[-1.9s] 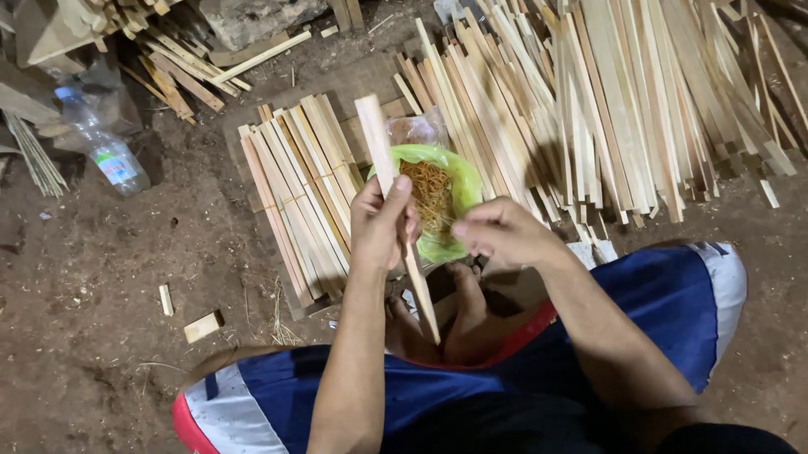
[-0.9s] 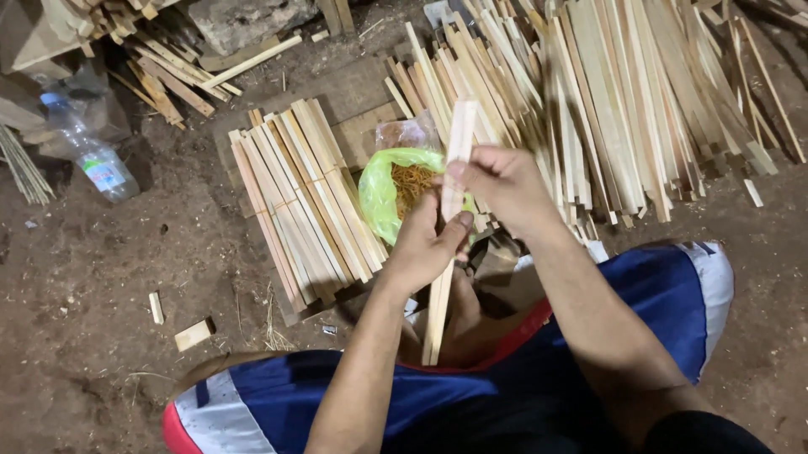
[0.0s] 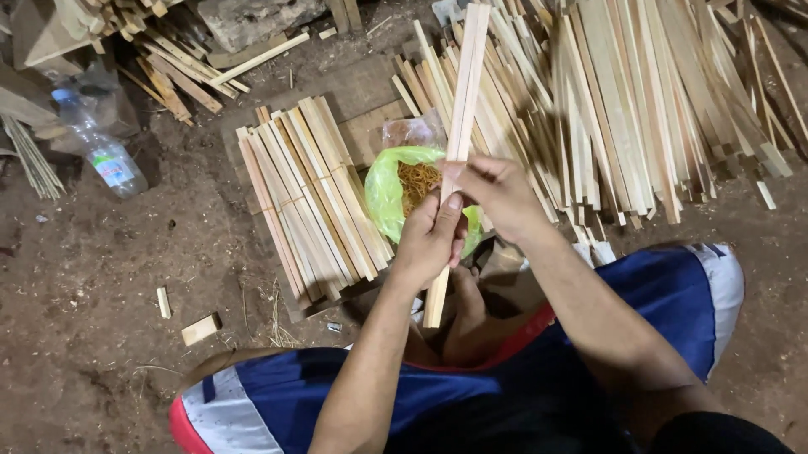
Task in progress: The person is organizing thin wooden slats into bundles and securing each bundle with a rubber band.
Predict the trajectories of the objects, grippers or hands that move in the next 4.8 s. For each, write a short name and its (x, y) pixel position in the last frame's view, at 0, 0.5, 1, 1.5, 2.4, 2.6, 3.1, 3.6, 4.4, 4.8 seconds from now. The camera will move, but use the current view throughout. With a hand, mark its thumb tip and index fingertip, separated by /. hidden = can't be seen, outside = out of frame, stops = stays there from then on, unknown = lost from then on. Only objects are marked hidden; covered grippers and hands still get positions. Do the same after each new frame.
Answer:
pinkish wooden slat bundle: (456, 166) (379, 161) (312, 203) (309, 198) stops
pale wooden slat bundle: hidden hidden hidden hidden hidden hidden hidden hidden (464, 165) (481, 171)
orange rubber band: (454, 174) (375, 155) (300, 191) (301, 184) hidden hidden hidden hidden hidden hidden
left hand: (452, 198)/(466, 211) (393, 182)/(396, 177) (324, 227)/(313, 221) (323, 230)/(328, 222) (424, 195)/(409, 177) (478, 198)/(469, 179) (511, 204)/(502, 188) (507, 203)/(502, 188) (467, 177)/(467, 163) (485, 187)/(481, 171)
right hand: (443, 163)/(445, 174) (422, 231)/(423, 215) (348, 249)/(347, 243) (345, 235)/(339, 234) (451, 189)/(443, 180) (550, 169)/(549, 162) (577, 178)/(584, 176) (582, 178)/(586, 182) (542, 194)/(554, 180) (574, 181)/(576, 178)

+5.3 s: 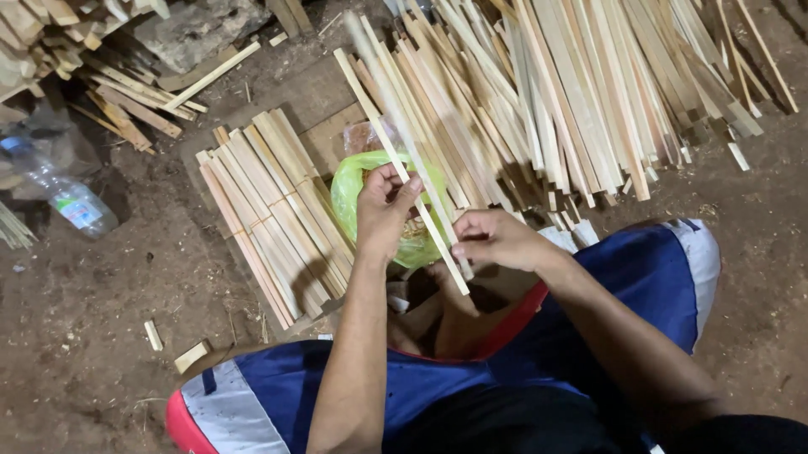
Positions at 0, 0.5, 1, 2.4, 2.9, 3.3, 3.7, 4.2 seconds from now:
pale wooden slat bundle: (403, 173) (393, 191) (388, 192) (354, 216) (382, 222) (394, 229) (396, 233) (388, 224)
orange rubber band: hidden hidden hidden (409, 192) (404, 177) (413, 182) (428, 184) (406, 208)
left hand: (416, 181)/(405, 170) (401, 197)/(392, 191) (395, 199)/(388, 194) (347, 185)/(360, 182) (388, 193)/(389, 180) (398, 203)/(411, 203) (409, 214)/(418, 223) (391, 191)/(402, 194)
right hand: (458, 252)/(454, 240) (438, 272)/(431, 257) (436, 277)/(427, 264) (412, 191)/(411, 190) (411, 176)/(413, 177) (416, 185)/(417, 190) (449, 149)/(440, 161) (423, 213)/(428, 220)

